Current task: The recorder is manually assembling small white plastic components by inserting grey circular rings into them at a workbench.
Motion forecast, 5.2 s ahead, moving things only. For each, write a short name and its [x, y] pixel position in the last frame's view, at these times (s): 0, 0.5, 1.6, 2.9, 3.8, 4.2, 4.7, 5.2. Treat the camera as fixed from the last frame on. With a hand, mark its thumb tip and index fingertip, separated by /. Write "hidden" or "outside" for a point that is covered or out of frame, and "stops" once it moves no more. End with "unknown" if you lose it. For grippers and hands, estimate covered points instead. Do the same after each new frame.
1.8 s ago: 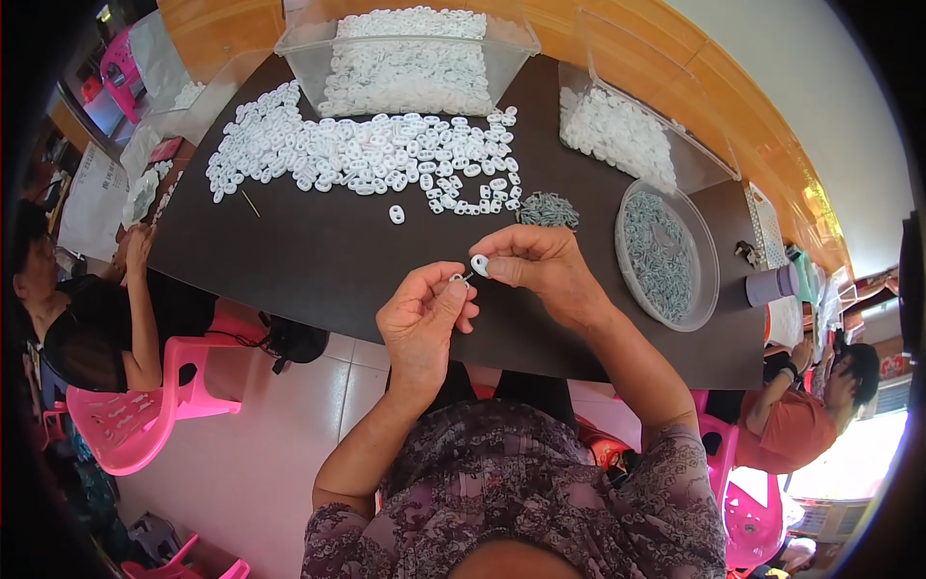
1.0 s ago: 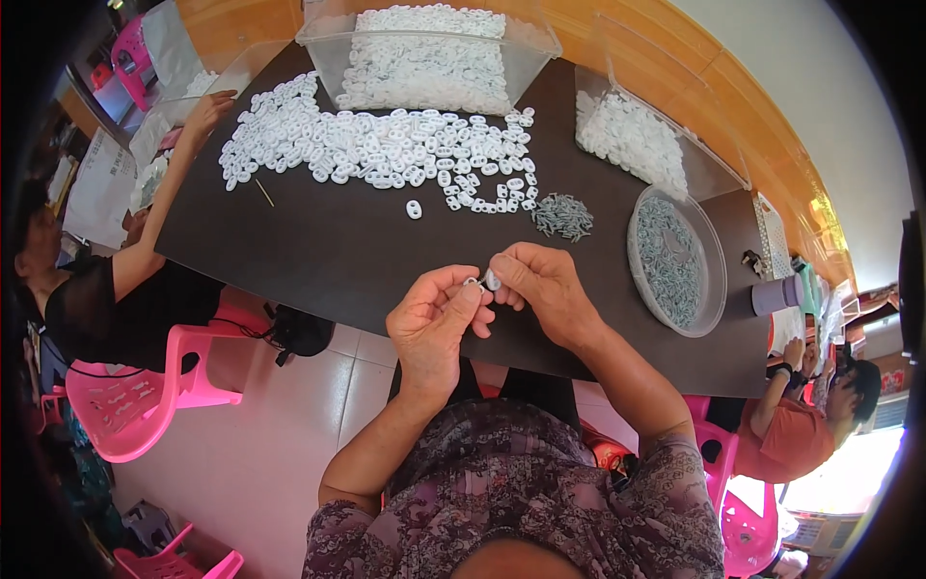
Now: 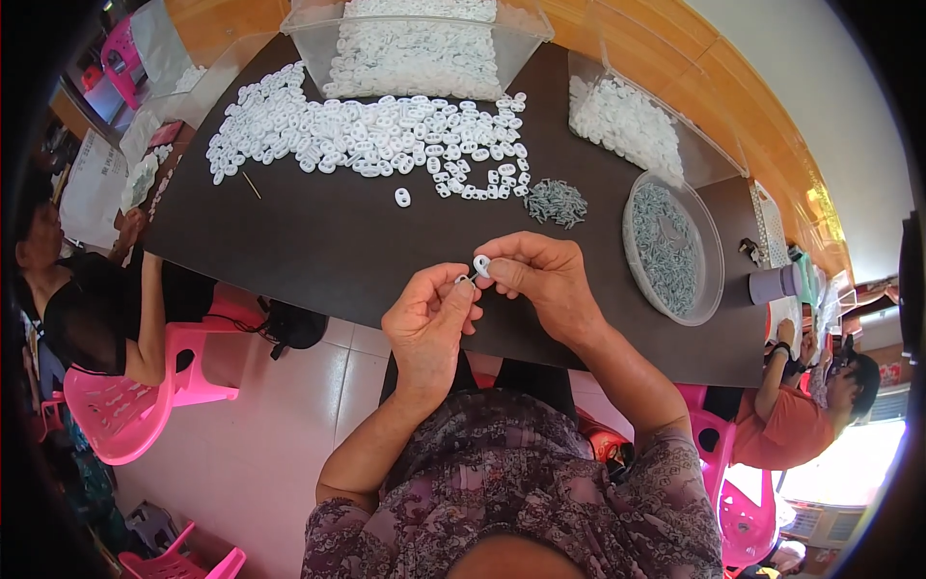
white oval plastic shell: [482, 265] [480, 267] [472, 267] [468, 278] [474, 278] [469, 283] stops
right hand: [493, 265]/[482, 256] [491, 266]/[480, 257] [486, 270]/[478, 266] [483, 281]/[473, 267] [486, 294]/[483, 263] [478, 302]/[476, 268] stops

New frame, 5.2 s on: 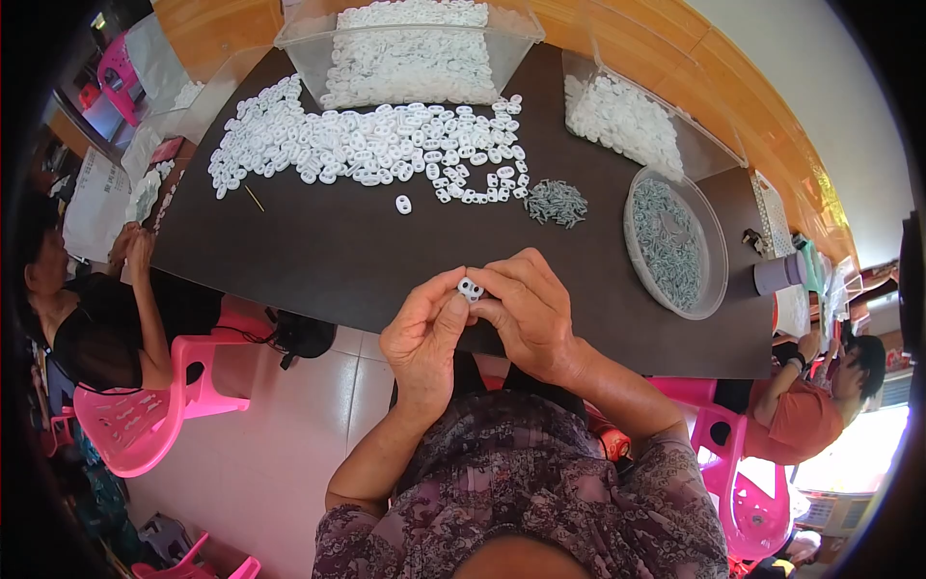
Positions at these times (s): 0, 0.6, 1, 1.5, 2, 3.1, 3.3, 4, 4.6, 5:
white oval plastic shell: [470, 288] [468, 293] [466, 297] [463, 299] [461, 300] [462, 324] [461, 320] [462, 324] [457, 331] [457, 330]
left hand: [460, 299]/[457, 273] [460, 304]/[456, 276] [457, 309]/[454, 283] [451, 311]/[448, 287] [442, 309]/[445, 289] [444, 331]/[447, 321] [443, 327]/[446, 318] [438, 328]/[446, 317] [438, 344]/[438, 322] [445, 342]/[448, 317]
right hand: [480, 303]/[478, 271] [477, 306]/[476, 272] [472, 307]/[473, 276] [469, 308]/[469, 280] [459, 315]/[467, 280] [456, 341]/[467, 304] [456, 336]/[467, 301] [451, 344]/[466, 299] [449, 349]/[460, 306] [453, 340]/[465, 309]

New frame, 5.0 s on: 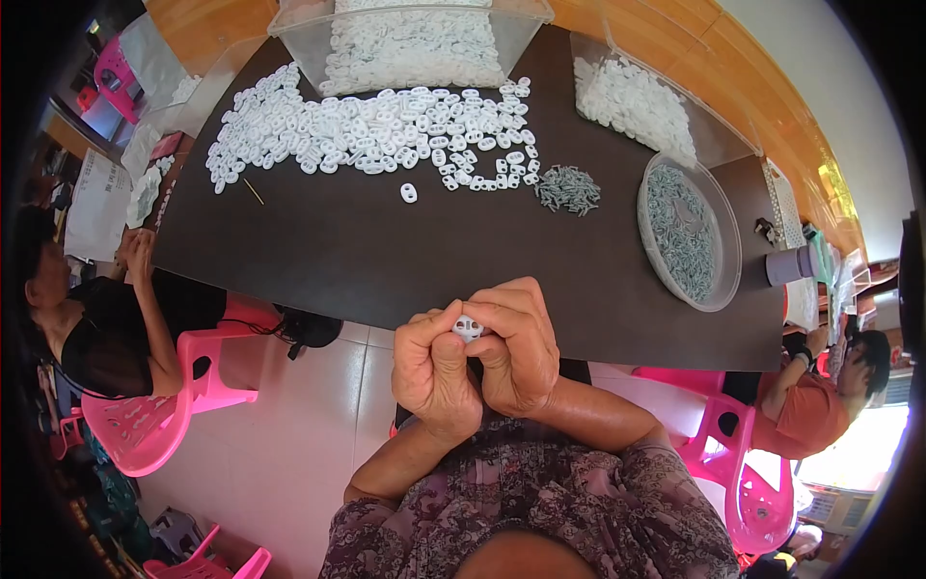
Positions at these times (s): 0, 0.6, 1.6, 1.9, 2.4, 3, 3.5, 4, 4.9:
white oval plastic shell: [467, 327] [455, 313] [462, 315] [486, 294] [683, 64] hidden hidden hidden hidden
left hand: [454, 340]/[457, 312] [436, 322]/[444, 303] [444, 325]/[451, 301] [462, 296]/[466, 267] [408, 199]/[409, 174] [437, 191]/[442, 182] [440, 219]/[455, 210] [457, 215]/[472, 207] [485, 264]/[494, 253]
right hand: [463, 337]/[475, 305] [450, 325]/[462, 290] [456, 325]/[469, 296] [495, 295]/[500, 281] [686, 67]/[688, 61] [613, 96]/[616, 86] [536, 193]/[536, 192] [535, 198]/[532, 190] [575, 209]/[557, 201]

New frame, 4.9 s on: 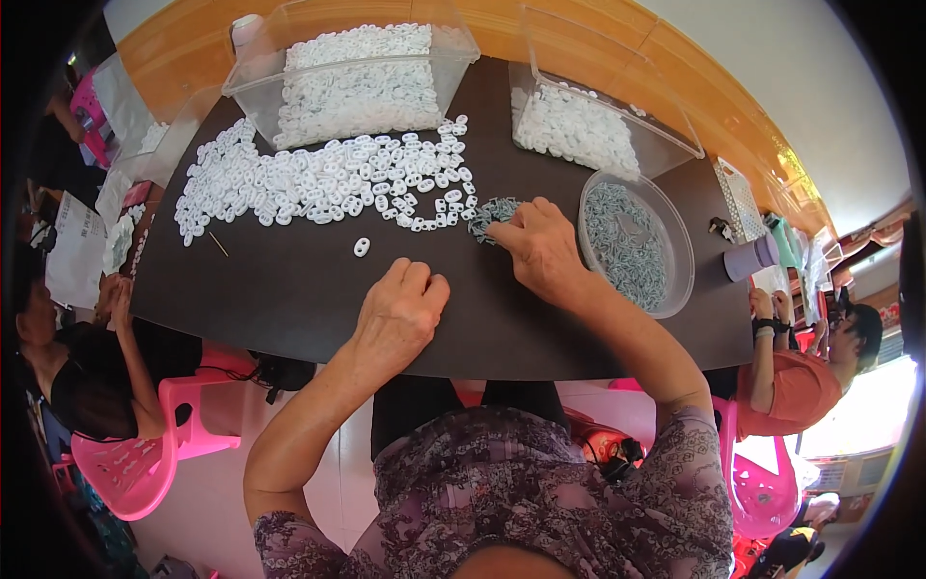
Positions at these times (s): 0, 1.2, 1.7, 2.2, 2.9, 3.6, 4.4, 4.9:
small grey spring: hidden hidden hidden [487, 246] [474, 256] [470, 252] [466, 241] [466, 233]
left hand: [432, 299]/[438, 288] [429, 302]/[430, 292] [428, 302]/[428, 292] [429, 301]/[429, 291] [467, 261]/[471, 253] [465, 259]/[461, 249] [459, 242]/[458, 259] [460, 240]/[459, 250]
right hand: [516, 238]/[497, 233] [508, 248]/[500, 243] [503, 255]/[501, 249] [495, 245]/[500, 242] [484, 260]/[482, 247] [477, 252]/[480, 231] [474, 253]/[473, 228] [476, 243]/[474, 226]

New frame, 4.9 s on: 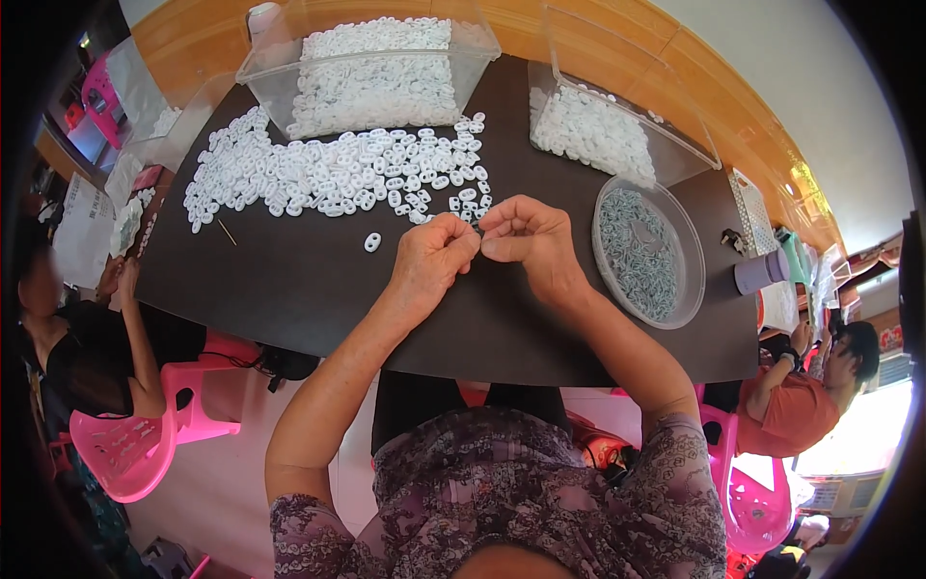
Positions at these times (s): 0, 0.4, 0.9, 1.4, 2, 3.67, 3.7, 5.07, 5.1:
small white plastic insert: hidden hidden hidden [434, 289] [435, 299] [432, 300] [432, 300] [392, 294] [392, 294]
small grey spring: [479, 233] [480, 224] [483, 236] [446, 284] [446, 295] [437, 298] [437, 298] [402, 288] [401, 287]
left hand: [472, 240]/[470, 250] [467, 239]/[463, 238] [445, 247]/[447, 249] [436, 288]/[439, 278] [439, 296]/[440, 292] [430, 299]/[435, 296] [430, 300]/[435, 296] [384, 296]/[390, 286] [384, 296]/[390, 286]
right hand: [488, 244]/[487, 226] [494, 229]/[490, 219] [493, 241]/[489, 233] [460, 286]/[456, 274] [458, 297]/[455, 283] [449, 298]/[449, 295] [449, 298]/[449, 296] [501, 229]/[506, 233] [504, 228]/[509, 232]

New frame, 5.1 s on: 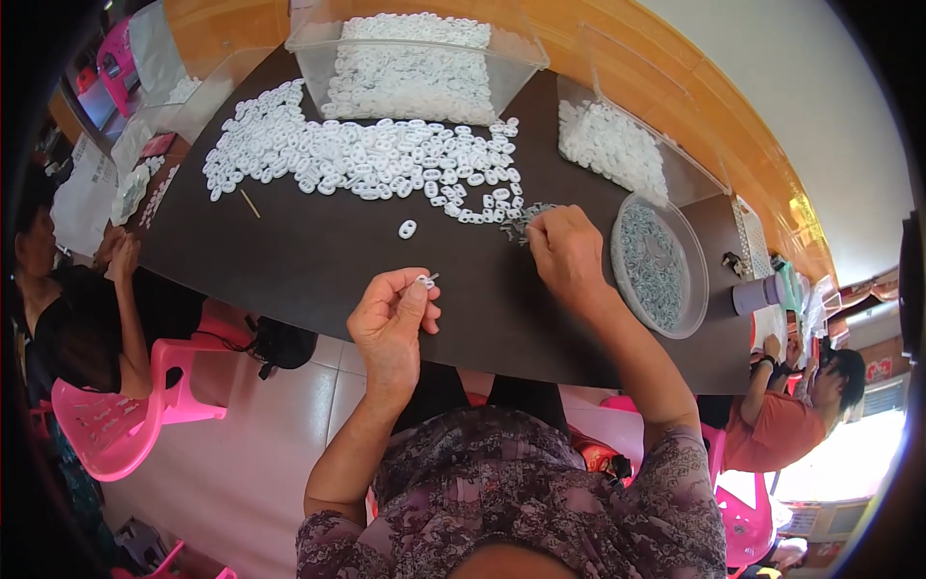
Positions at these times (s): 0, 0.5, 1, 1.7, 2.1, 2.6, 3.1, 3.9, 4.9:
white oval plastic shell: [408, 229] [408, 229] [409, 232] [458, 264] [469, 280] [478, 270] [478, 267] [487, 290] [494, 293]
small white plastic insert: [425, 281] [424, 284] [421, 288] [424, 276] [440, 282] [451, 286] [440, 288] [455, 293] [465, 305]
small grey spring: [435, 275] [433, 279] [431, 284] [433, 270] [449, 276] [460, 279] [449, 282] [465, 288] [477, 300]
left hand: [418, 283]/[423, 273] [415, 284]/[420, 276] [414, 292]/[418, 278] [418, 275]/[424, 268] [432, 281]/[440, 275] [446, 284]/[451, 279] [433, 286]/[439, 281] [450, 292]/[454, 285] [462, 306]/[464, 297]
right hand: [534, 230]/[539, 234] [517, 222]/[514, 215] [422, 230]/[416, 222] [466, 266]/[460, 257] [477, 282]/[468, 270] [488, 285]/[484, 268] [488, 271]/[482, 256] [492, 291]/[484, 286] [500, 290]/[492, 282]

